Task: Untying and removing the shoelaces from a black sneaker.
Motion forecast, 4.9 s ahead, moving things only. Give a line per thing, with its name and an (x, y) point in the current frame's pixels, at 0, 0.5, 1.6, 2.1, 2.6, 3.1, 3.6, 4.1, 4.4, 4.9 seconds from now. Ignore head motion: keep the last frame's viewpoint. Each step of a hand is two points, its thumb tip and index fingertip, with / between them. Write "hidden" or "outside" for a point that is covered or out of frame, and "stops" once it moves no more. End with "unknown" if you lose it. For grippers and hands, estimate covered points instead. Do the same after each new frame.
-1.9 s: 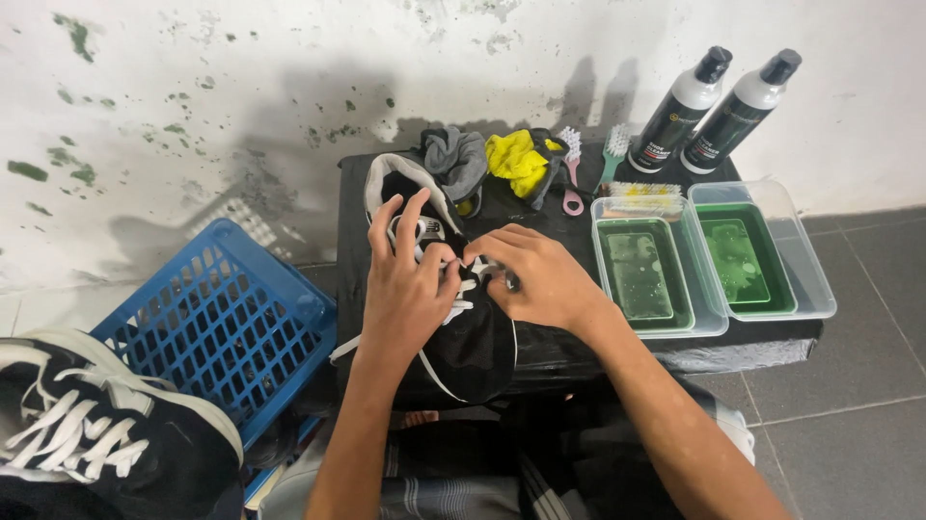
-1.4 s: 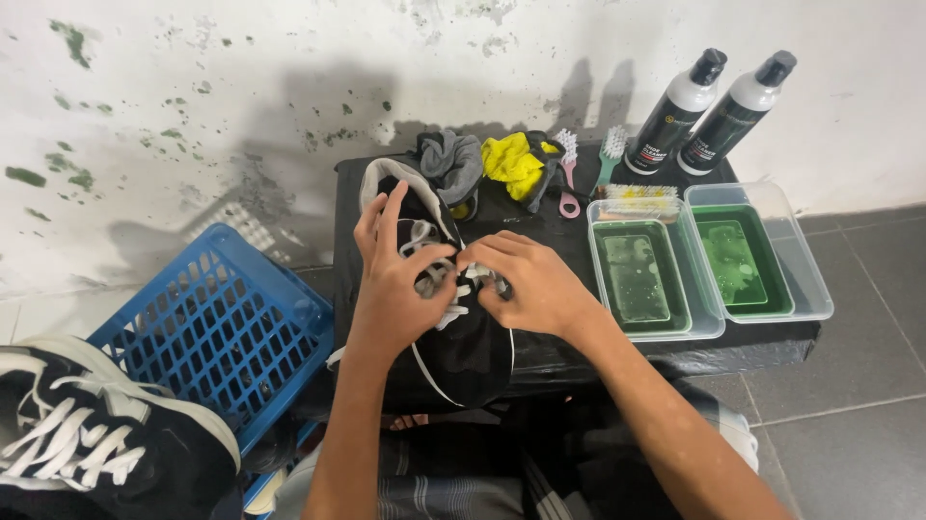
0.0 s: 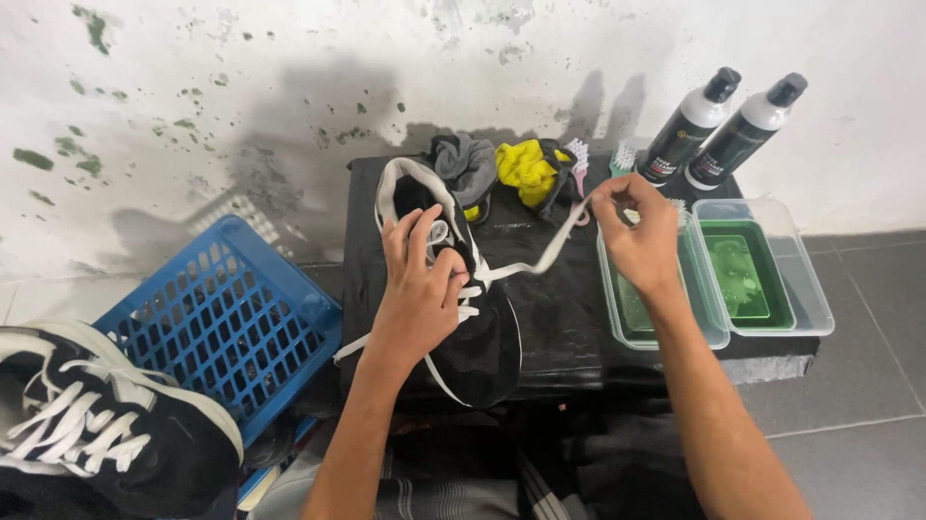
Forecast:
white shoelace: (489, 274) (483, 276) (468, 277) (476, 282) (470, 276) (469, 279) (472, 282) (462, 279) stops
left hand: (465, 272)/(454, 279) (464, 277)/(454, 283) (460, 275)/(463, 264) (469, 269)/(459, 271) (466, 275)/(467, 258) (465, 278)/(465, 269) (463, 269)/(463, 271) (455, 270)/(465, 251) (466, 273)/(474, 259) (463, 275)/(463, 270)
right hand: (599, 200)/(594, 200) (556, 218)/(530, 214) (475, 284)/(473, 268) (475, 281)/(478, 270) (476, 282)/(476, 269) stops

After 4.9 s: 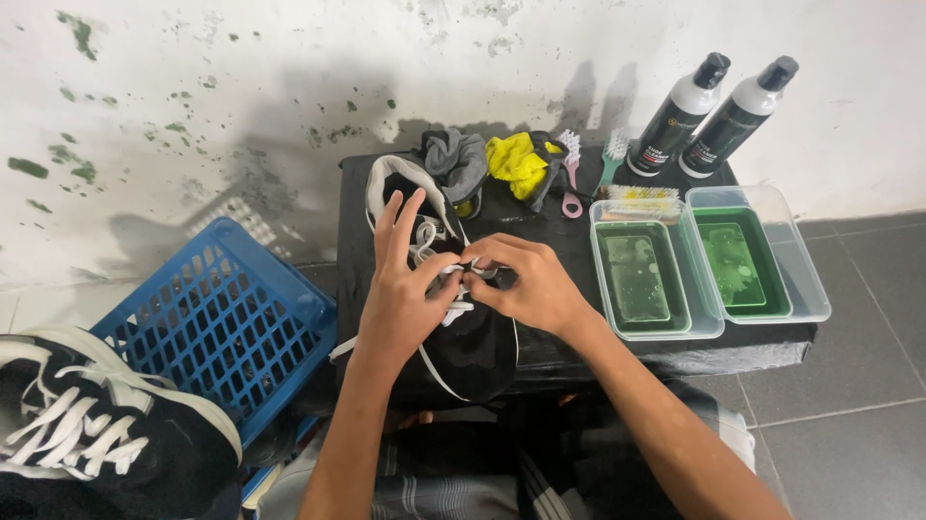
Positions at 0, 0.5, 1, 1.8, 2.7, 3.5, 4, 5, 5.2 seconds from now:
white shoelace: (456, 276) (459, 285) (460, 285) (458, 281) (452, 274) (442, 272) (445, 281) (437, 272) (435, 269)
left hand: (456, 269)/(455, 264) (457, 265)/(456, 269) (456, 261)/(448, 271) (452, 273)/(447, 274) (454, 283)/(450, 264) (428, 252)/(423, 258) (455, 275)/(454, 263) (425, 244)/(421, 244) (417, 237)/(412, 237)

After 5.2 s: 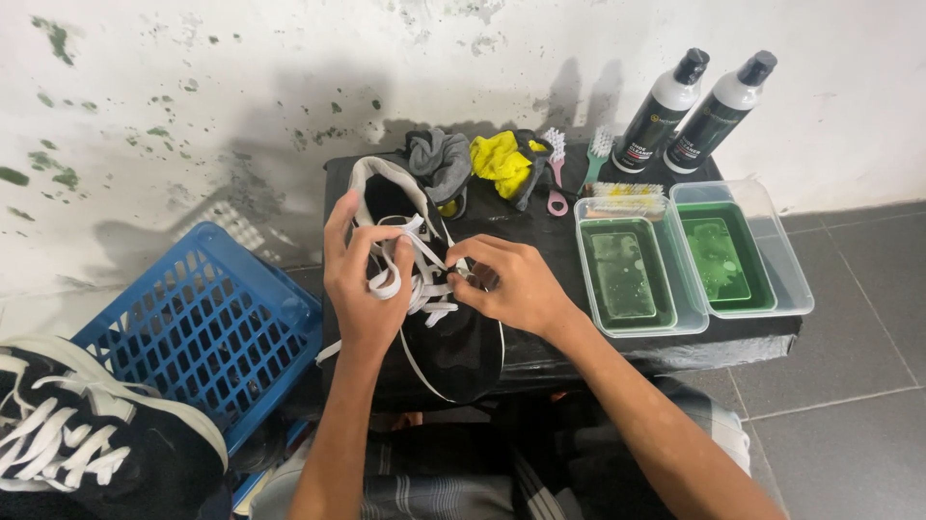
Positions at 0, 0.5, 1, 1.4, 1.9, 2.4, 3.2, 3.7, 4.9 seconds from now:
white shoelace: (421, 270) (430, 284) (449, 283) (450, 282) (442, 282) (449, 285) (430, 283) (439, 284) (431, 284)
left hand: (402, 238)/(397, 238) (464, 303)/(445, 244) (440, 275)/(436, 264) (440, 271)/(435, 272) (427, 266)/(423, 273) (445, 272)/(441, 266) (422, 257)/(417, 263) (435, 273)/(430, 272) (415, 237)/(416, 241)
right hand: (456, 280)/(445, 265) (477, 285)/(454, 264) (484, 282)/(440, 258) (456, 284)/(442, 260) stops

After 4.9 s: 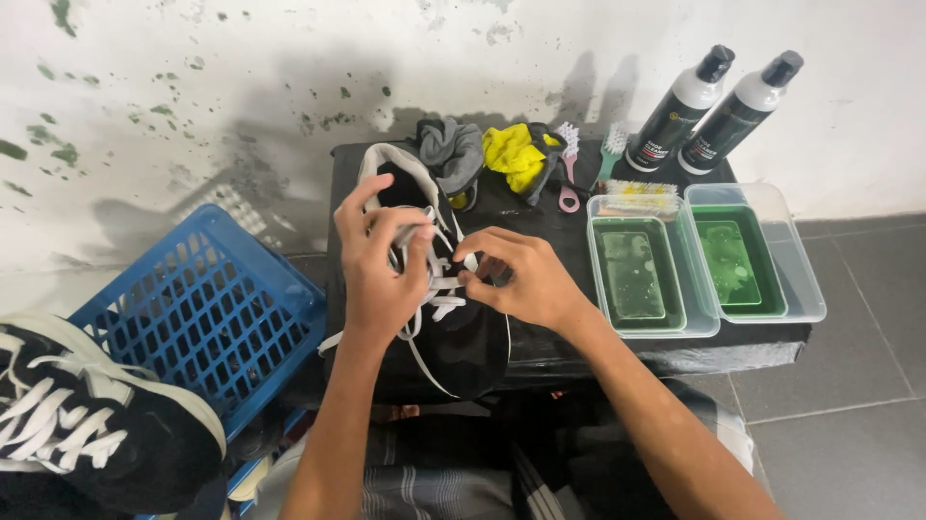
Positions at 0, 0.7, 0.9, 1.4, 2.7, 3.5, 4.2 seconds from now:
white shoelace: (441, 274) (451, 277) (438, 273) (441, 274) (453, 264) (444, 278) (488, 257)
left hand: (427, 226)/(428, 229) (435, 274)/(467, 248) (364, 219)/(378, 217) (408, 240)/(397, 272) (416, 286)/(422, 258) (439, 248)/(419, 270) (421, 246)/(429, 248)
right hand: (465, 278)/(455, 259) (454, 260)/(447, 250) (503, 204)/(482, 220) (530, 230)/(526, 196) (580, 172)/(568, 178) (443, 261)/(441, 252) (624, 157)/(601, 169)

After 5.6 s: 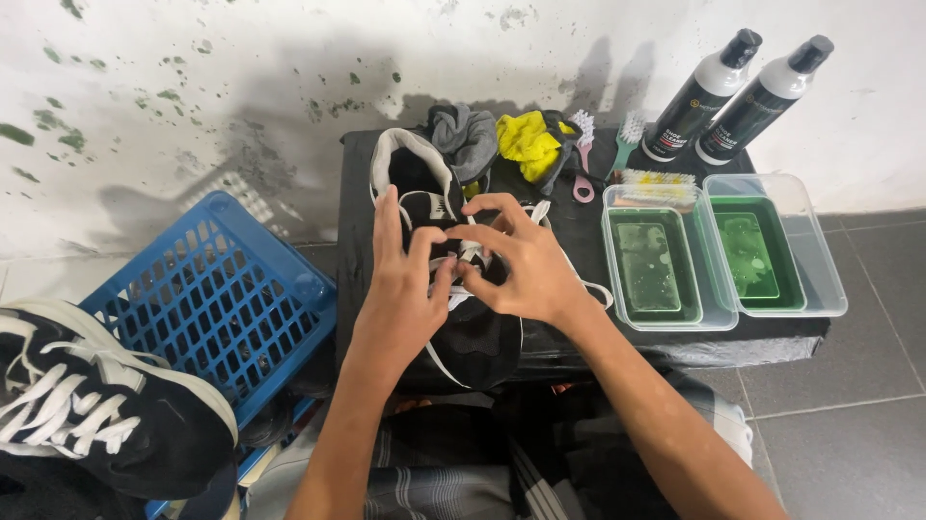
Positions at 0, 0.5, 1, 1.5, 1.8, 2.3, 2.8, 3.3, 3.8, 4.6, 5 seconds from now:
white shoelace: (464, 263) (452, 267) (450, 273) (451, 262) (452, 265) (440, 267) (441, 272) (433, 262) (455, 266) (454, 255) (445, 259)
left hand: (448, 258)/(438, 248) (453, 260)/(427, 257) (423, 237)/(417, 247) (442, 261)/(444, 238) (433, 240)/(435, 248) (467, 258)/(430, 235) (473, 283)/(432, 196) (481, 264)/(416, 176) (453, 257)/(458, 229) (447, 258)/(427, 251) (391, 240)/(401, 230)
right hand: (463, 267)/(448, 234) (466, 269)/(448, 243) (449, 263)/(449, 245) (443, 247)/(442, 247) (439, 262)/(453, 235) (447, 258)/(444, 254) (450, 255)/(433, 258) (461, 258)/(455, 237) (464, 257)/(459, 240) (460, 257)/(455, 241) (454, 255)/(449, 236)

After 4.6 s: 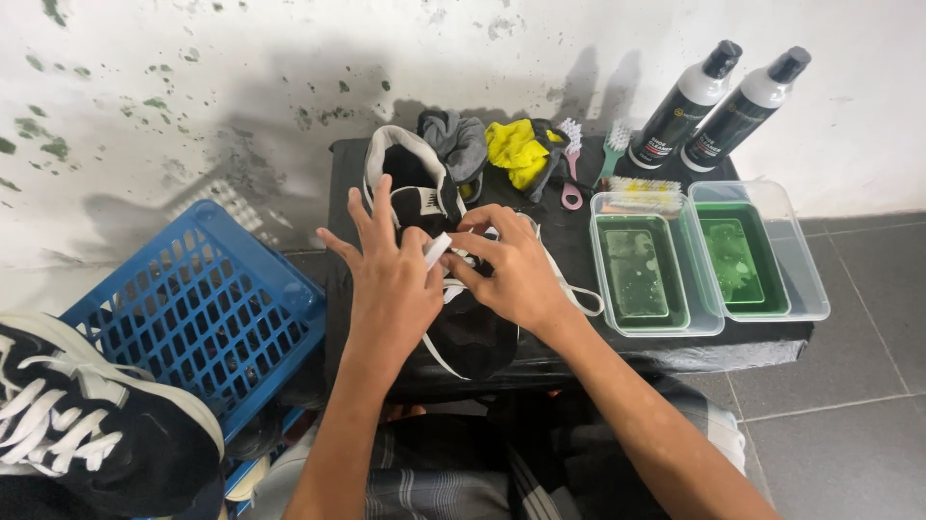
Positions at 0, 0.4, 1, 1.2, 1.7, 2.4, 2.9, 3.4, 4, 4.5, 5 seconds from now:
white shoelace: (446, 261) (437, 265) (459, 252) (456, 255) (454, 263) (456, 262) (445, 268) (428, 255) (453, 265) (445, 263) (443, 263)
left hand: (438, 264)/(419, 258) (383, 247)/(393, 237) (438, 243)/(455, 231) (425, 244)/(437, 234) (424, 252)/(423, 259) (434, 259)/(433, 260) (428, 243)/(428, 262) (268, 230)/(261, 230) (438, 255)/(427, 257) (437, 254)/(425, 242) (421, 234)/(417, 242)

